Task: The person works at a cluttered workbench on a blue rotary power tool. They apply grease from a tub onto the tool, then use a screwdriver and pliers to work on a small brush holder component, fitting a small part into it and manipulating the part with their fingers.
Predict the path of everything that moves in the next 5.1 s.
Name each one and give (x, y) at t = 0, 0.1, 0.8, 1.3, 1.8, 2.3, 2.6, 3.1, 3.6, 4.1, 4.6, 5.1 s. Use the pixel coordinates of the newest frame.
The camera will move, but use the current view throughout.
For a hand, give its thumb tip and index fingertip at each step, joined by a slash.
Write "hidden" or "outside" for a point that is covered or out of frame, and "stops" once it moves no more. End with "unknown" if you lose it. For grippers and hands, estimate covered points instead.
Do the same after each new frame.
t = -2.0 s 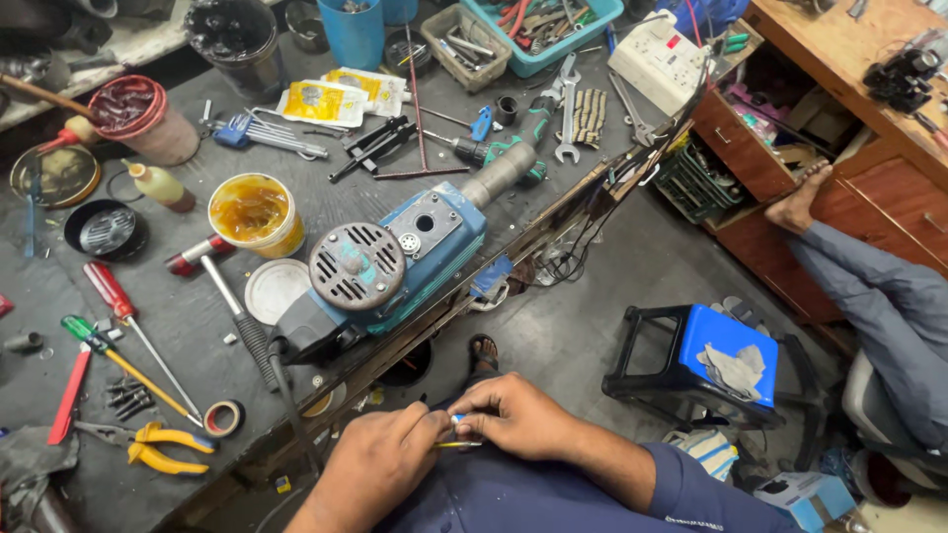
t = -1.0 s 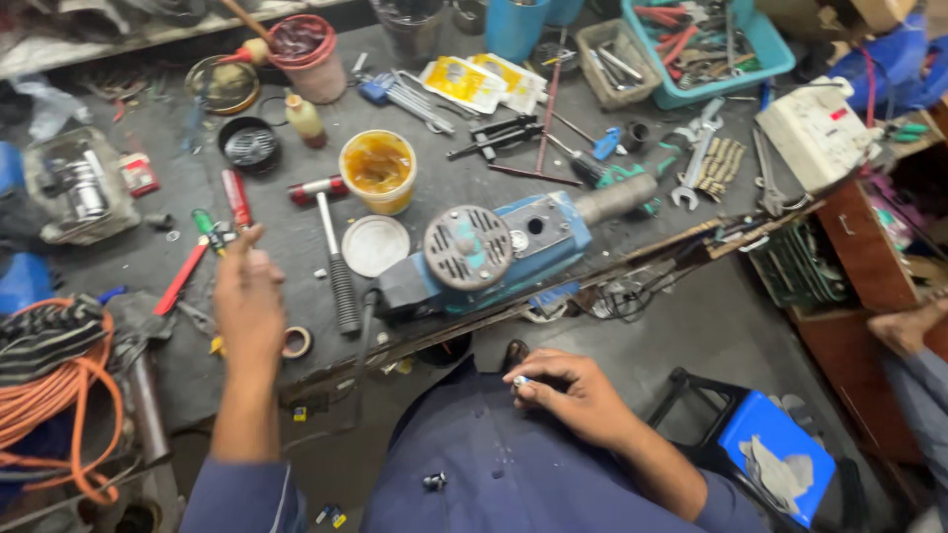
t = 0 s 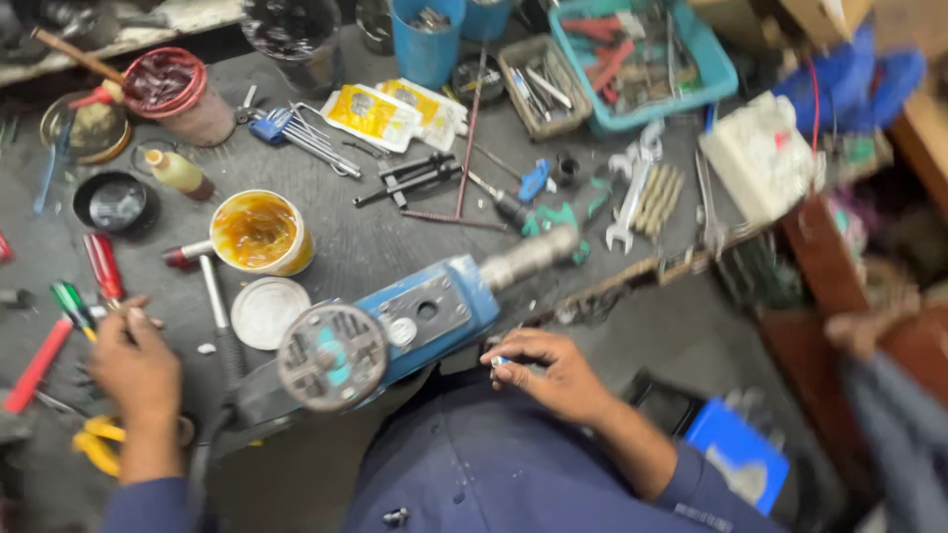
small blue and white tube: (502, 361) (523, 336) (587, 227) (614, 264) (637, 274) (614, 285) (586, 293) (542, 332) (546, 338) (555, 357) (560, 330) (570, 335)
thin black and yellow precision screwdriver: hidden hidden hidden hidden hidden hidden (574, 96) (503, 351) (501, 361) (521, 375) (528, 346) (535, 347)
left hand: (132, 301)/(145, 294) (134, 295)/(148, 292) (292, 185)/(291, 177) (477, 64)/(474, 64) (476, 80)/(469, 74) (507, 52)/(502, 46) (561, 115)/(560, 96) (507, 349)/(506, 340) (500, 358)/(495, 358) (532, 369)/(526, 366) (536, 349)/(528, 342) (544, 348)/(532, 342)
right hand: (500, 370)/(488, 360) (522, 348)/(510, 339) (585, 233)/(577, 228) (611, 266)/(601, 261) (634, 279)/(625, 273) (614, 291)/(603, 288) (590, 298)/(578, 299) (549, 337)/(537, 338) (551, 344)/(538, 343) (561, 359)/(547, 359) (563, 338)/(545, 339) (573, 339)/(555, 335)

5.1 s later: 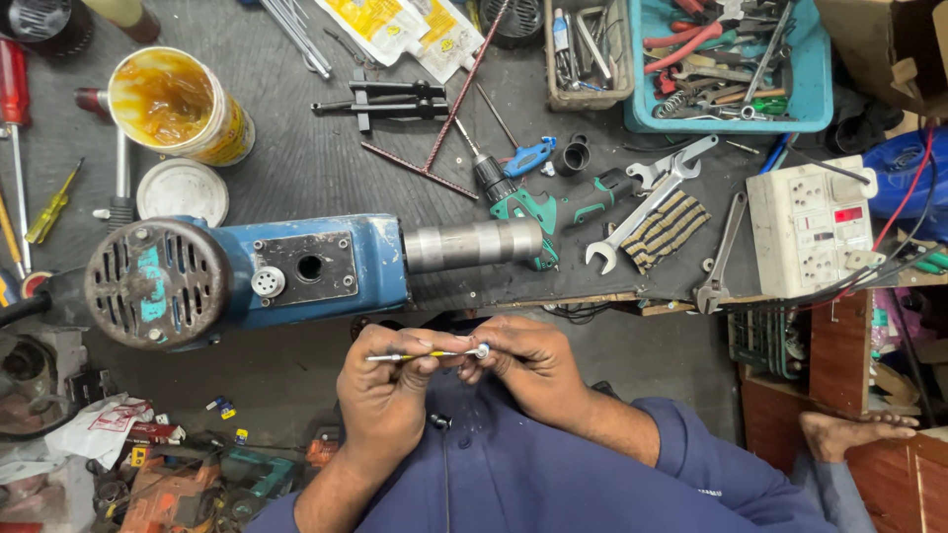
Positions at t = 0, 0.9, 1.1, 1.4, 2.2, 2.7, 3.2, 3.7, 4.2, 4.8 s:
small blue and white tube: (481, 351) (474, 379) (476, 349) (490, 331) (480, 319) (481, 332) (483, 336) (485, 341) (524, 314) (485, 308)
thin black and yellow precision screwdriver: (421, 355) (432, 360) (419, 334) (436, 322) (457, 309) (463, 322) (451, 348) (450, 237) (473, 175) (505, 92)
left hand: (428, 361)/(421, 348) (441, 355)/(447, 358) (438, 333)/(440, 336) (444, 318)/(446, 314) (430, 300)/(451, 305) (438, 310)/(457, 314) (450, 344)/(459, 343) (455, 260)/(437, 235) (505, 336)/(512, 306) (480, 324)/(489, 319)
right hand: (483, 356)/(465, 345) (479, 382)/(468, 392) (483, 358)/(467, 342) (500, 340)/(490, 320) (506, 339)/(487, 307) (501, 346)/(488, 321) (495, 348)/(480, 334) (489, 347)/(470, 333) (523, 330)/(514, 306) (491, 319)/(477, 302)

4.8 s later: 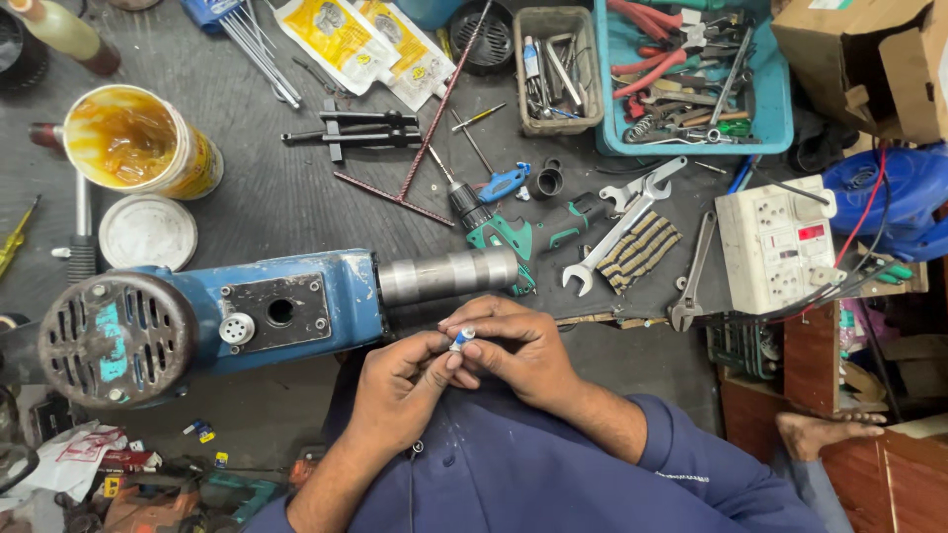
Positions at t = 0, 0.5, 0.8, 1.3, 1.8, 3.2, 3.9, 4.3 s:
small blue and white tube: (462, 339) (467, 342) (462, 342) (458, 337) (421, 327) (185, 487) (167, 480) (159, 498)
left hand: (458, 356)/(467, 349) (462, 355)/(462, 350) (460, 355)/(463, 350) (448, 360)/(452, 347) (406, 373)/(411, 357) outside outside outside
right hand: (467, 351)/(453, 334) (470, 351)/(457, 332) (465, 350)/(453, 333) (459, 346)/(451, 329) (421, 338)/(414, 319) (170, 501)/(178, 497) (156, 495)/(158, 495) (142, 523)/(147, 508)

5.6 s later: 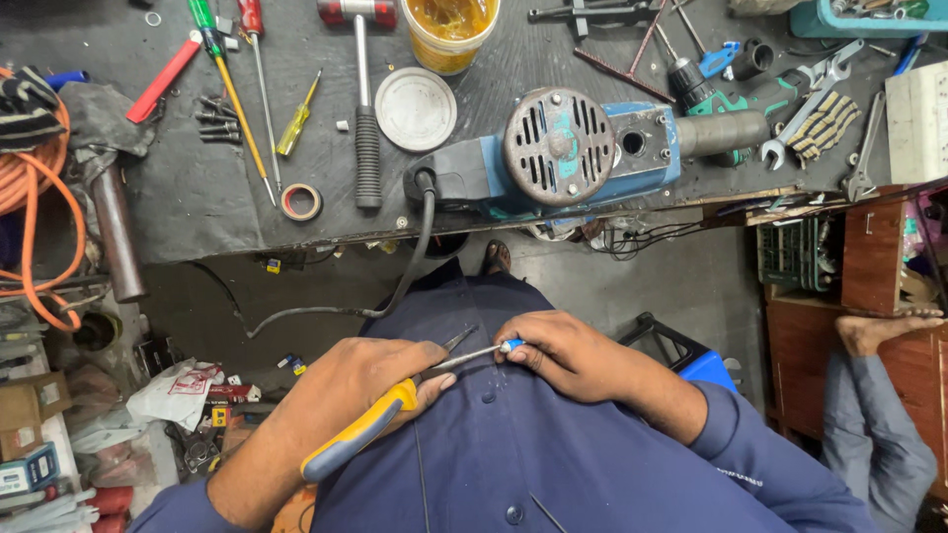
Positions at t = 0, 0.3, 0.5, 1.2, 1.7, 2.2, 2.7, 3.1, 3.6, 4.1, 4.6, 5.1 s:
small blue and white tube: (511, 345) (508, 344) (506, 344) (495, 342) (505, 338) (515, 335) (526, 331) (566, 334) (574, 380) (572, 354) (557, 299) (592, 265)
yellow-handled needle-nose pliers: (400, 397) (402, 395) (401, 395) (393, 384) (404, 366) (419, 356) (409, 386) (226, 309) (188, 189) stops
left hand: (447, 390)/(434, 366) (447, 389)/(434, 365) (445, 390)/(429, 366) (442, 380)/(417, 368) (423, 350)/(410, 338) (442, 345)/(430, 324) (461, 396)/(445, 359) (299, 284)/(272, 236) (193, 201)/(168, 172) (562, 389)/(567, 367) (547, 300)/(538, 276) (610, 278)/(591, 242)
right hand: (509, 355)/(504, 354) (507, 354)/(503, 353) (505, 352)/(502, 351) (495, 353)/(494, 344) (497, 334)/(507, 336) (514, 320)/(521, 313) (525, 336)/(526, 321) (566, 348)/(553, 343) (573, 386)/(557, 389) (557, 367)/(540, 353) (548, 311)/(533, 287) (594, 277)/(602, 256)

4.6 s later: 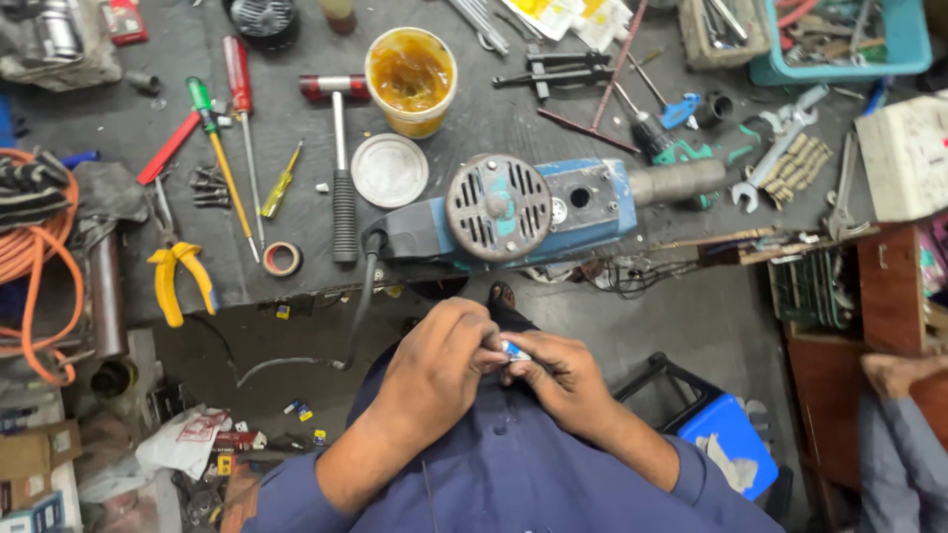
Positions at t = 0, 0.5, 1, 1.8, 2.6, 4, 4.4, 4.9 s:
small blue and white tube: (514, 351) (545, 318) (613, 277) (546, 319) (436, 371) (417, 369) (410, 373) (403, 376)
yellow-handled needle-nose pliers: (175, 255) (175, 255) (171, 253) (166, 252) (229, 293) (377, 422) (376, 421) (369, 421)
red utility knife: (169, 148) (169, 148) (169, 148) (169, 148) (263, 240) (322, 380) stops
left hand: (499, 353)/(486, 330) (556, 332)/(536, 297) (609, 281)/(616, 252) (196, 265)/(132, 259) (237, 309)/(250, 309) (391, 435)/(377, 402) (395, 422)/(382, 405) (390, 411)/(374, 407)
right hand: (512, 362)/(497, 338) (548, 330)/(553, 309) (627, 284)/(643, 270) (555, 325)/(533, 313) (444, 381)/(438, 360) (419, 383)/(415, 363) (411, 388)/(409, 366) (403, 391)/(400, 368)

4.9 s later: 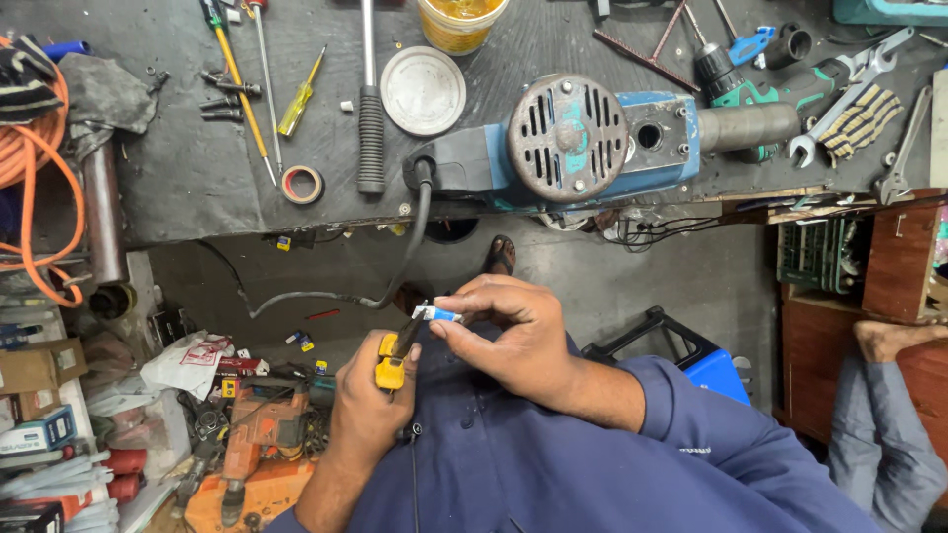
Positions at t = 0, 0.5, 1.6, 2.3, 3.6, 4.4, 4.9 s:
small blue and white tube: (437, 314) (415, 313) hidden hidden (201, 405) (503, 353) (648, 290)
yellow-handled needle-nose pliers: (394, 357) (398, 364) (448, 481) hidden hidden (434, 355) (520, 321)
red utility knife: (321, 314) (321, 314) (321, 314) (321, 314) (245, 171) (185, 121) (185, 121)
left hand: (419, 348)/(402, 343) (428, 365)/(426, 365) (438, 466)/(448, 458) (394, 417)/(399, 410) (278, 376)/(281, 368) (444, 384)/(456, 354) (496, 322)/(531, 280)
right hand: (442, 330)/(440, 306) (436, 350)/(425, 300) (400, 387)/(397, 378) (324, 343)/(323, 340) (205, 207)/(208, 203) (486, 344)/(492, 338) (669, 285)/(645, 265)

